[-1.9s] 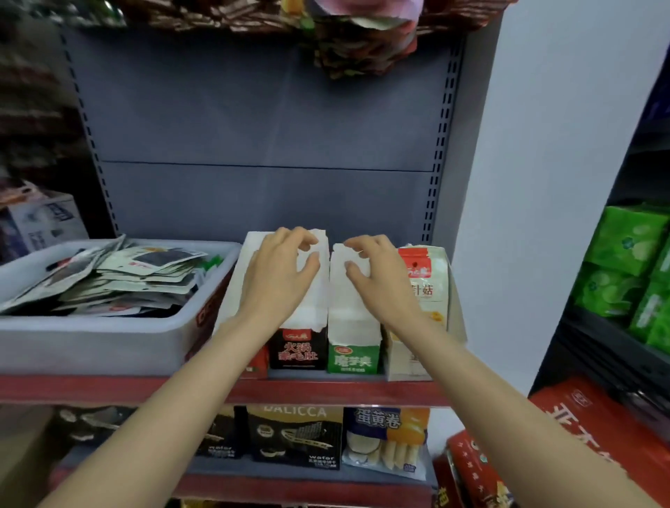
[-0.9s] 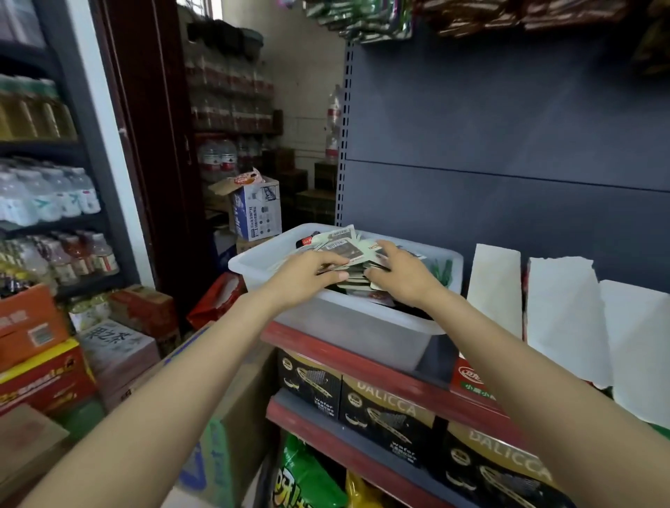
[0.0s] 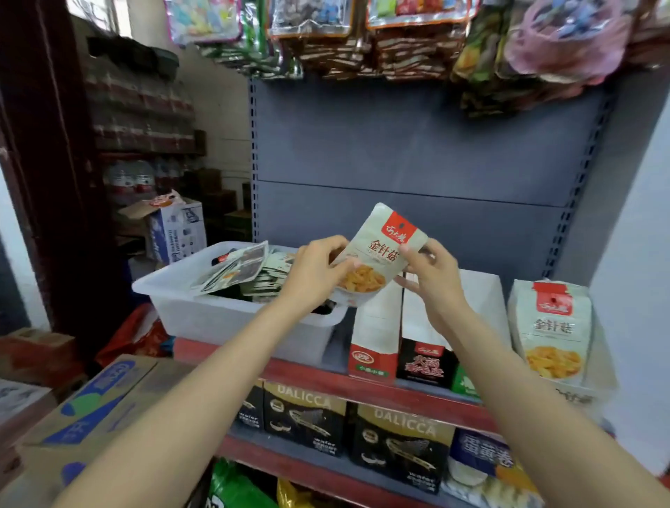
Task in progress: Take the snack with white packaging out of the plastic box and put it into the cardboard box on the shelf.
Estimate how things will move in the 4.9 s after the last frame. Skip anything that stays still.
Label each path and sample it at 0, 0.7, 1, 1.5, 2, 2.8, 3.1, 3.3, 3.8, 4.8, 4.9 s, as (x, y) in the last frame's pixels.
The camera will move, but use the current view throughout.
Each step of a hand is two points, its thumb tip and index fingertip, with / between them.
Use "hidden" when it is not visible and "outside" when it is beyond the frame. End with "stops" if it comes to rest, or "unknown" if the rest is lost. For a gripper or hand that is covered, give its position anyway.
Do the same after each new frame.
white enoki mushroom snack packet: (377, 255) (583, 306) (589, 321) (572, 340) (571, 357) stops
white enoki mushroom snack packet: hidden hidden hidden hidden hidden hidden (257, 258) (270, 260) (336, 251) (546, 311) (544, 312)
left hand: (358, 260)/(356, 259) (560, 307)/(532, 253) (550, 304)/(526, 260) (554, 322)/(554, 280) (455, 288)/(458, 275) (267, 288)/(252, 285) (245, 270)/(251, 279) (252, 259)/(262, 257) (307, 242)/(310, 247) (544, 273)/(553, 261) (541, 275)/(552, 262)
right hand: (401, 247)/(403, 238) (602, 283)/(621, 249) (605, 300)/(628, 263) (593, 327)/(587, 291) (487, 305)/(480, 276) (272, 283)/(287, 287) (270, 280)/(267, 248) (278, 260)/(271, 255) (373, 251)/(365, 254) (611, 317)/(605, 310) (605, 322)/(603, 302)

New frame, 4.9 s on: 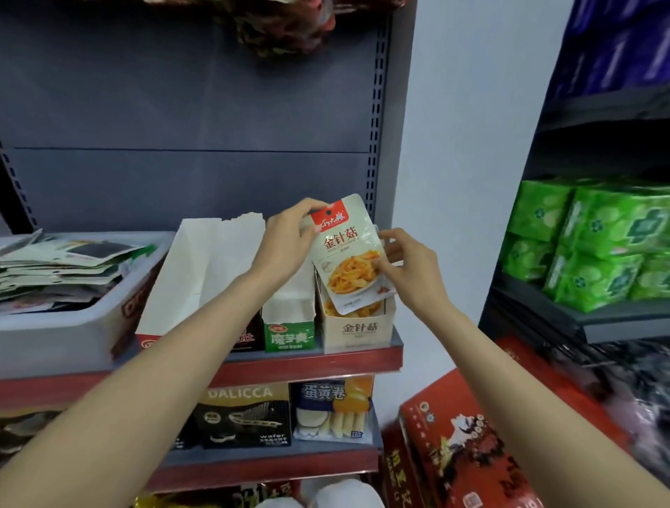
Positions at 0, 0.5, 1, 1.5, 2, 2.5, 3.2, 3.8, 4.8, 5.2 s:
white enoki mushroom snack packet: (350, 255) (352, 278) (368, 281) (368, 281) (368, 281) (368, 281) (368, 281) hidden hidden hidden
white enoki mushroom snack packet: hidden hidden hidden hidden (49, 255) (99, 234) (330, 261) (352, 268) (358, 278) (358, 278)
left hand: (318, 219)/(327, 205) (338, 245)/(347, 228) (220, 246)/(228, 235) (30, 268)/(12, 231) (13, 268)/(17, 253) (51, 224)/(33, 234) (309, 238)/(297, 226) (334, 255)/(326, 225) (4, 245)/outside outside
right hand: (374, 254)/(373, 235) (362, 264)/(367, 228) (248, 256)/(244, 234) (51, 270)/(82, 222) (44, 246)/(46, 269) (113, 229)/(110, 228) (348, 222)/(360, 209) (368, 246)/(372, 213) (78, 256)/(95, 226) (5, 290)/(46, 246)

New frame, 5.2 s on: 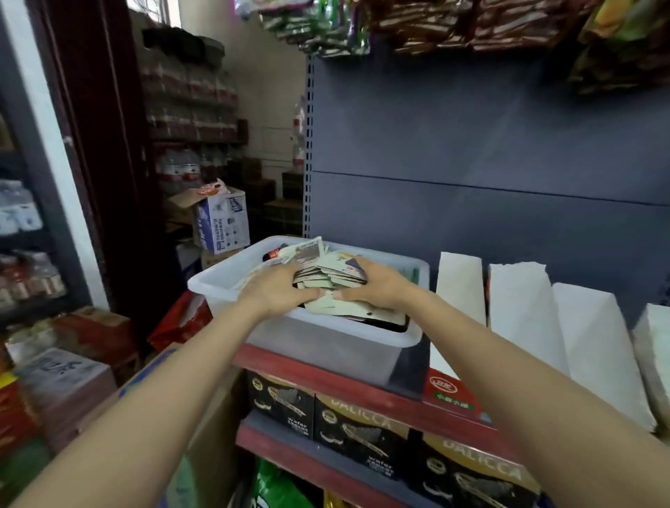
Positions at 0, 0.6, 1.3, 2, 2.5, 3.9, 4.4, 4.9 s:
white enoki mushroom snack packet: hidden (351, 267) (602, 314) outside outside hidden outside outside
white enoki mushroom snack packet: hidden hidden hidden hidden hidden (339, 269) (403, 268) (583, 311)
left hand: (328, 290)/(309, 270) (327, 273)/(325, 260) (543, 274)/(539, 269) outside outside (332, 289)/(312, 259) (385, 263)/(375, 268) (560, 296)/(554, 280)
right hand: (332, 293)/(348, 259) (371, 265)/(376, 284) (608, 306)/(630, 281) outside outside (362, 265)/(376, 286) (449, 264)/(429, 270) (620, 305)/(633, 289)

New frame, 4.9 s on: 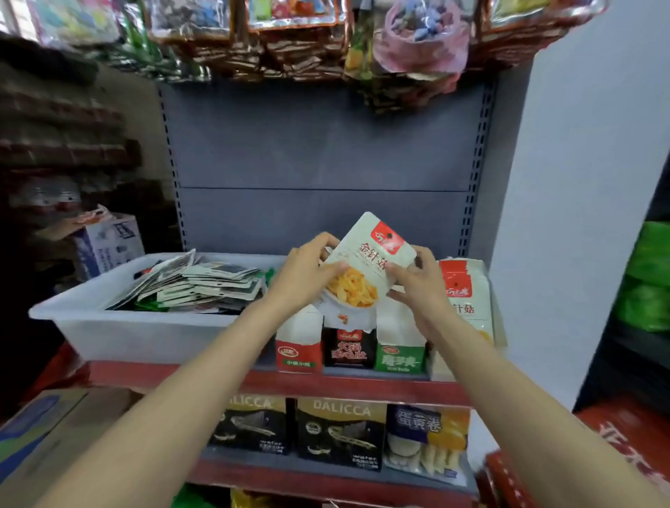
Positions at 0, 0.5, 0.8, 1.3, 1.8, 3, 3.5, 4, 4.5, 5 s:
white enoki mushroom snack packet: (363, 270) (468, 281) (472, 286) (462, 309) (461, 322) (461, 322) (461, 322) (461, 322) (461, 322) hidden
white enoki mushroom snack packet: hidden hidden hidden hidden hidden (173, 257) (261, 257) (417, 267) (454, 280) (449, 298)
left hand: (348, 262)/(344, 252) (457, 283)/(439, 234) (462, 291)/(448, 231) (442, 297)/(440, 270) (279, 265)/(281, 256) (135, 254)/(151, 245) (220, 261)/(217, 251) (387, 256)/(387, 248) (433, 259)/(430, 255) (443, 271)/(458, 252)
right hand: (387, 262)/(398, 250) (488, 270)/(499, 243) (487, 274)/(502, 235) (472, 298)/(469, 271) (324, 274)/(318, 260) (189, 277)/(197, 231) (287, 249)/(280, 257) (463, 264)/(450, 264) (492, 282)/(489, 275) (471, 317)/(481, 257)

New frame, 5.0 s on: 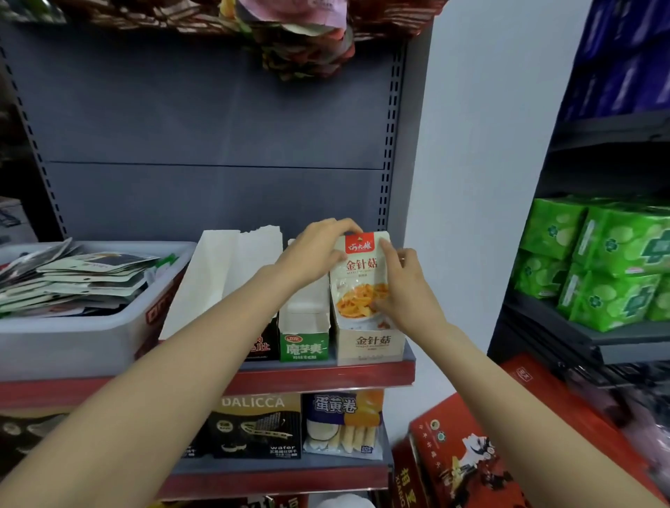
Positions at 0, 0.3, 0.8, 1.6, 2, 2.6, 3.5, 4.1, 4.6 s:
white enoki mushroom snack packet: (360, 279) (359, 288) (367, 291) (367, 291) (367, 291) (367, 291) hidden hidden hidden
white enoki mushroom snack packet: hidden hidden hidden (66, 259) (116, 244) (298, 260) (364, 285) (364, 296) (364, 296)
left hand: (346, 252)/(360, 231) (342, 259)/(348, 236) (112, 256)/(113, 240) (44, 274)/(33, 251) (87, 241)/(76, 239) (278, 239)/(275, 233) (351, 283)/(340, 231) (189, 257)/(188, 235) (20, 278)/(9, 259)
right hand: (375, 298)/(383, 236) (360, 295)/(362, 239) (176, 265)/(175, 241) (94, 247)/(108, 271) (156, 232)/(145, 245) (331, 237)/(337, 221) (374, 294)/(378, 243) (231, 257)/(226, 246) (64, 273)/(91, 239)

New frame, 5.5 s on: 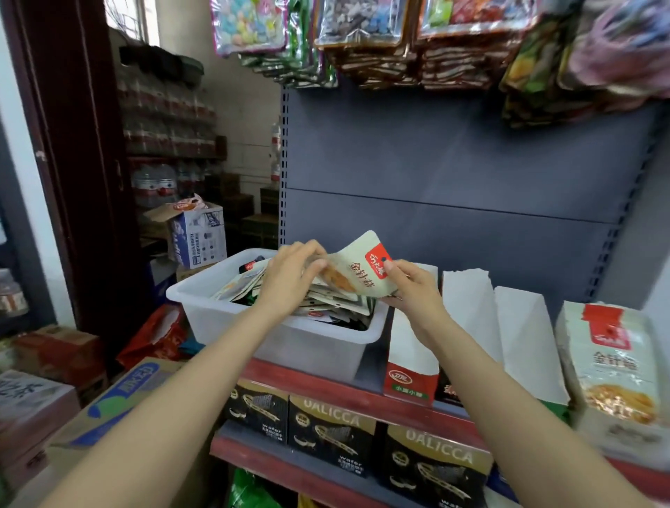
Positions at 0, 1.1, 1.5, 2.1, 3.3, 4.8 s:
white enoki mushroom snack packet: (358, 268) outside outside outside stops
white enoki mushroom snack packet: hidden hidden hidden hidden (315, 271) (618, 335)
left hand: (324, 256)/(323, 262) (617, 330)/(602, 322) (605, 347)/(583, 286) (561, 316)/(557, 304) (284, 286)/(279, 268) (607, 335)/(587, 265)
right hand: (384, 262)/(372, 271) (658, 327)/outside (634, 351)/(645, 294) (577, 326)/(570, 303) (332, 270)/(333, 284) (626, 334)/(663, 270)

